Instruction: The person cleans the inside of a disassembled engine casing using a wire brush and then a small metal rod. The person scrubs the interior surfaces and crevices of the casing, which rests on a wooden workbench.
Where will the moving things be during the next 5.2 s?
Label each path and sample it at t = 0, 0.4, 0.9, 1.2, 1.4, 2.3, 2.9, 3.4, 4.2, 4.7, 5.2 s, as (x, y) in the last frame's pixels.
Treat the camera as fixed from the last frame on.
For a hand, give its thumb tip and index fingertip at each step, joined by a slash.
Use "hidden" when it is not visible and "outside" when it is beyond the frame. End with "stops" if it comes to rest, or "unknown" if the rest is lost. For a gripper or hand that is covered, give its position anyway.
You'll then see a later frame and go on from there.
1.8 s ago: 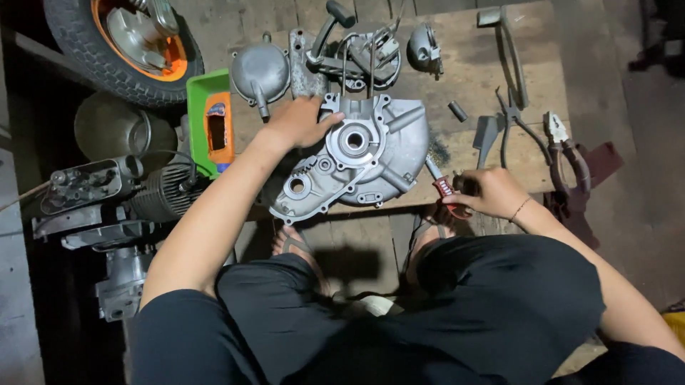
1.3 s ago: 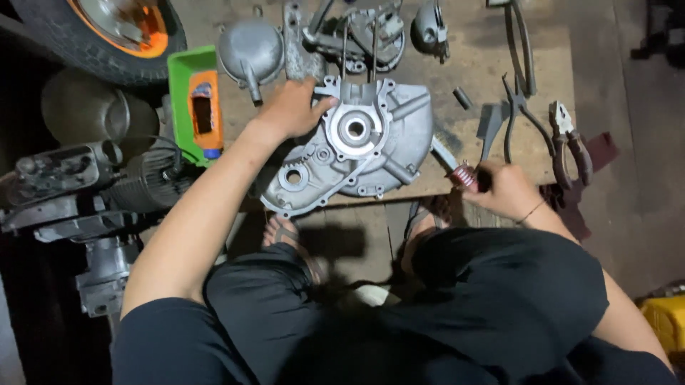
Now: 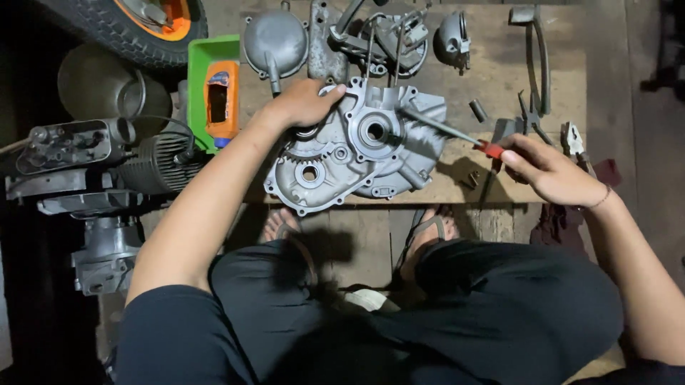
red-handled wire brush: (466, 137) (442, 156) (448, 145) (437, 164) (435, 155) (427, 115) (428, 153) (420, 141) (436, 101) (444, 104) (424, 104)
left hand: (348, 85)/(326, 78) (335, 89)/(324, 94) (336, 90)/(326, 102) (335, 90)/(324, 103) (334, 89)/(323, 104) (370, 89)/(329, 98) (368, 80)/(326, 95) (368, 82)/(326, 99) (353, 68)/(326, 91) (344, 74)/(326, 95) (337, 79)/(320, 94)
right hand: (504, 153)/(502, 164) (475, 173)/(466, 177) (457, 168)/(447, 173) (441, 185)/(440, 179) (439, 173)/(436, 169) (432, 132)/(434, 133) (421, 160)/(435, 202) (421, 160)/(417, 178) (452, 106)/(458, 121) (465, 101)/(484, 117) (446, 101)/(464, 117)

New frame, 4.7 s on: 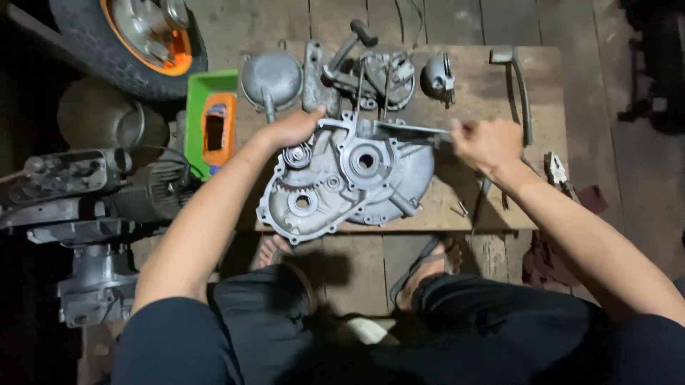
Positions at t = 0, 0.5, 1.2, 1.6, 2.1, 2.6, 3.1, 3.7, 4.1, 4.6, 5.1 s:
red-handled wire brush: (430, 132) (412, 132) (397, 139) (440, 117) (400, 135) (414, 127) (417, 122) (403, 136) (419, 118) (408, 132) (403, 134)
left hand: (333, 105)/(317, 124) (327, 109)/(311, 123) (324, 111)/(312, 127) (326, 114)/(311, 126) (325, 113)/(310, 123) (325, 111)/(310, 124) (327, 108)/(311, 122) (322, 108)/(310, 124) (326, 108)/(309, 109) (326, 110)/(313, 126) (324, 109)/(309, 117)
right hand: (450, 129)/(469, 144) (432, 129)/(451, 144) (419, 138)/(439, 146) (457, 115)/(477, 132) (415, 132)/(438, 151) (435, 123)/(453, 136) (431, 121)/(450, 133) (423, 125)/(441, 136) (435, 114)/(457, 133) (423, 136)/(441, 144) (425, 132)/(438, 142)

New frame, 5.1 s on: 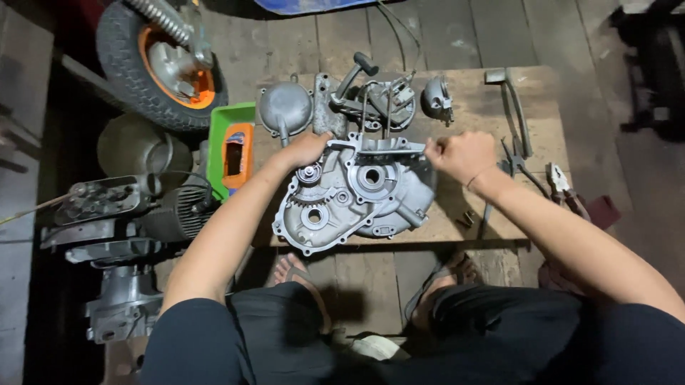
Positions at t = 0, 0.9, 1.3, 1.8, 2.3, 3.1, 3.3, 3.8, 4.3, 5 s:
red-handled wire brush: (408, 153) (396, 159) (386, 152) (398, 134) (396, 136) (402, 138) (397, 148) (387, 162) (394, 154) (379, 170)
left hand: (334, 133)/(320, 141) (334, 130)/(317, 133) (335, 132)/(324, 146) (331, 139)/(320, 151) (331, 147)/(328, 161) (329, 148)/(327, 162) (332, 148)/(327, 162) stops
right hand: (428, 150)/(441, 159) (415, 157)/(430, 164) (405, 145)/(425, 155) (417, 131)/(433, 144) (413, 135)/(431, 153) (422, 135)/(441, 148) (412, 144)/(432, 157) (408, 148)/(430, 163) (413, 150)/(437, 155) (398, 164)/(417, 166)

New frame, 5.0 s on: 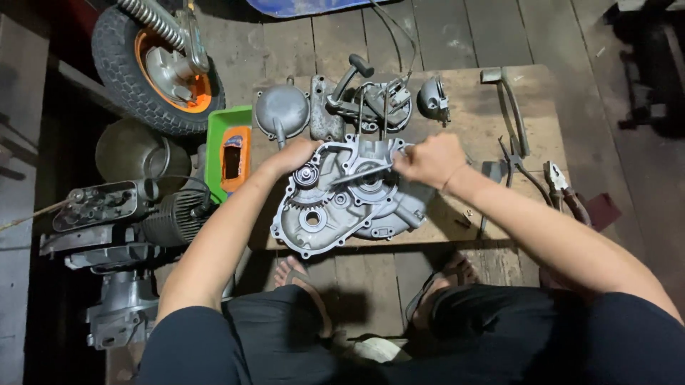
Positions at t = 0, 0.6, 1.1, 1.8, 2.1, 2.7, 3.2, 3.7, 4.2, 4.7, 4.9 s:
red-handled wire brush: (378, 170) (376, 169) (403, 134) (386, 143) (397, 133) (395, 133) (394, 139) (387, 149) (391, 143) (388, 139) (385, 162)
left hand: (335, 149)/(327, 163) (337, 147)/(326, 158) (331, 143)/(326, 153) (324, 140)/(325, 154) (328, 141)/(327, 158) (328, 137)/(327, 151) (326, 137)/(324, 151) (330, 136)/(326, 152) stops
right hand: (396, 164)/(415, 166) (398, 157)/(417, 165) (425, 136)/(440, 143) (404, 139)/(430, 149) (412, 132)/(434, 146) (411, 134)/(432, 143) (409, 135)/(430, 149) (401, 144)/(427, 154) (407, 140)/(431, 147) (401, 138)/(426, 146) (397, 162)/(419, 166)

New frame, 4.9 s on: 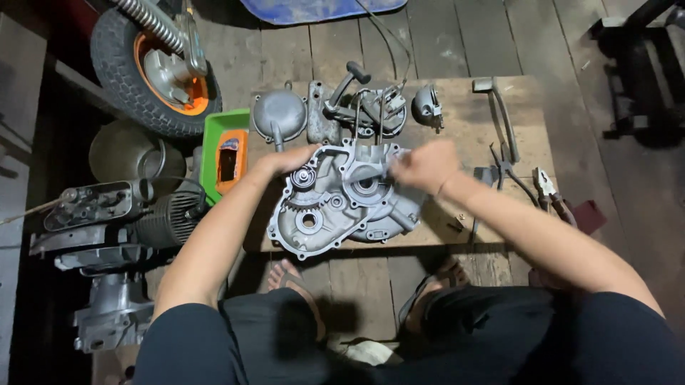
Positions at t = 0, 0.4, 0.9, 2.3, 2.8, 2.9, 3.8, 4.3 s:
red-handled wire brush: (381, 168) (383, 153) (373, 183) (376, 183) (386, 170) (380, 177) (386, 165) (377, 180)
right hand: (393, 168)/(414, 172) (401, 149)/(425, 154) (395, 176)/(413, 176) (401, 173)/(419, 172) (412, 160)/(429, 161) (406, 167)/(422, 166) (408, 160)/(430, 164) (401, 173)/(420, 171)

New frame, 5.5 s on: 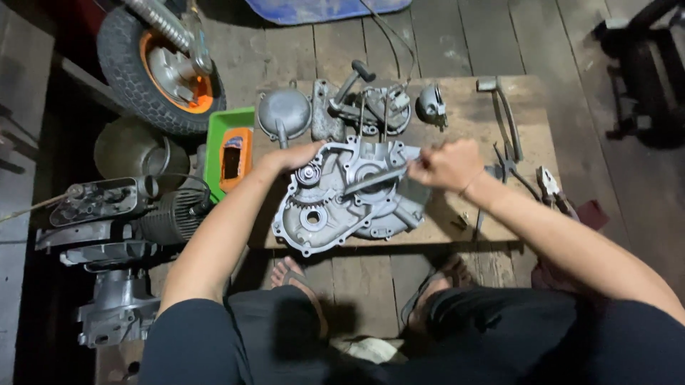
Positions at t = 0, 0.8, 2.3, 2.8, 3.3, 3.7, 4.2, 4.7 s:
red-handled wire brush: (391, 175) (409, 170) (389, 213) (389, 205) (405, 193) (401, 195) (405, 191) (399, 194)
right hand: (415, 167)/(430, 162) (429, 163)/(448, 170) (406, 207)/(424, 207) (407, 204)/(427, 204) (425, 182)/(444, 184) (420, 182)/(434, 185) (426, 177)/(442, 182) (416, 181)/(435, 181)

